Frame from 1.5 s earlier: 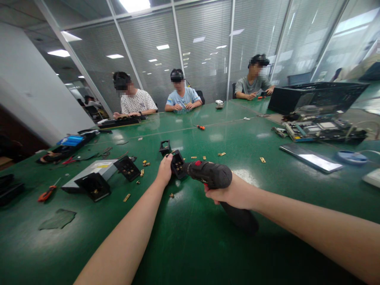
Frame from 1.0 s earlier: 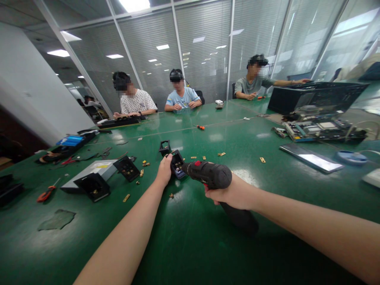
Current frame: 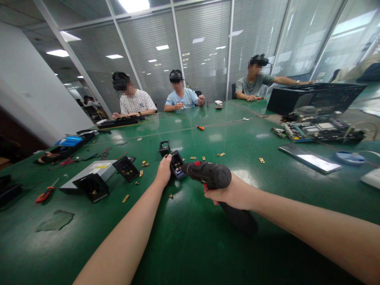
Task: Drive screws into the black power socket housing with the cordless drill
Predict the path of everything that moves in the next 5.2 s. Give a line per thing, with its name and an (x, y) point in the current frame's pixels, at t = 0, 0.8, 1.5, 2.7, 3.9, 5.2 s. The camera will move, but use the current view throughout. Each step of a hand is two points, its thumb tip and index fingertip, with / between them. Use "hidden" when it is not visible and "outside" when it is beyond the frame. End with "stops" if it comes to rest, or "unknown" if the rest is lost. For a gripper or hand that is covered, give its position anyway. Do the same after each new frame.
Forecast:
right hand: (209, 197)/(201, 182) (209, 197)/(203, 186) (209, 198)/(201, 184) (209, 208)/(208, 197) (211, 204)/(205, 190) (210, 204)/(206, 192)

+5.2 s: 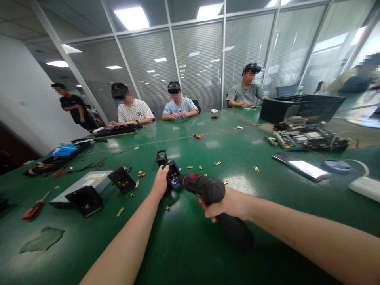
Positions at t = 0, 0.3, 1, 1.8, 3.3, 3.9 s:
left hand: (168, 166)/(171, 168) (168, 166)/(170, 167) (169, 166)/(171, 168) (169, 166)/(171, 168) (174, 172)/(171, 168) (167, 166)/(171, 168)

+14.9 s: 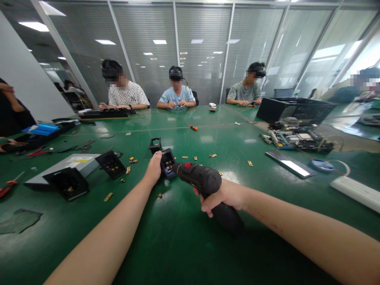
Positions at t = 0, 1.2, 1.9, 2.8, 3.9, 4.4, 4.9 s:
black and red cordless drill: (207, 186) (208, 185) (208, 185) (211, 180) stops
right hand: (204, 213)/(198, 197) (205, 212)/(199, 195) (205, 213)/(198, 195) (206, 206)/(196, 190) (200, 195)/(192, 170) (200, 202)/(199, 152) (223, 164)/(199, 156)

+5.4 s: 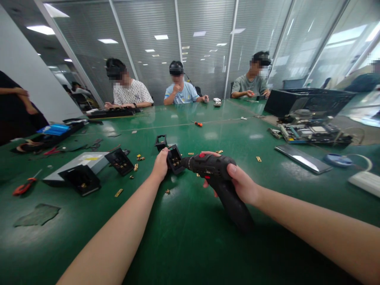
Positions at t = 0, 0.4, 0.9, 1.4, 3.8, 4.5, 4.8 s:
right hand: (226, 166)/(203, 156) (227, 165)/(204, 155) (228, 166)/(204, 155) (229, 165)/(205, 156) (205, 192)/(196, 171) (208, 201)/(206, 189) (212, 198)/(210, 187)

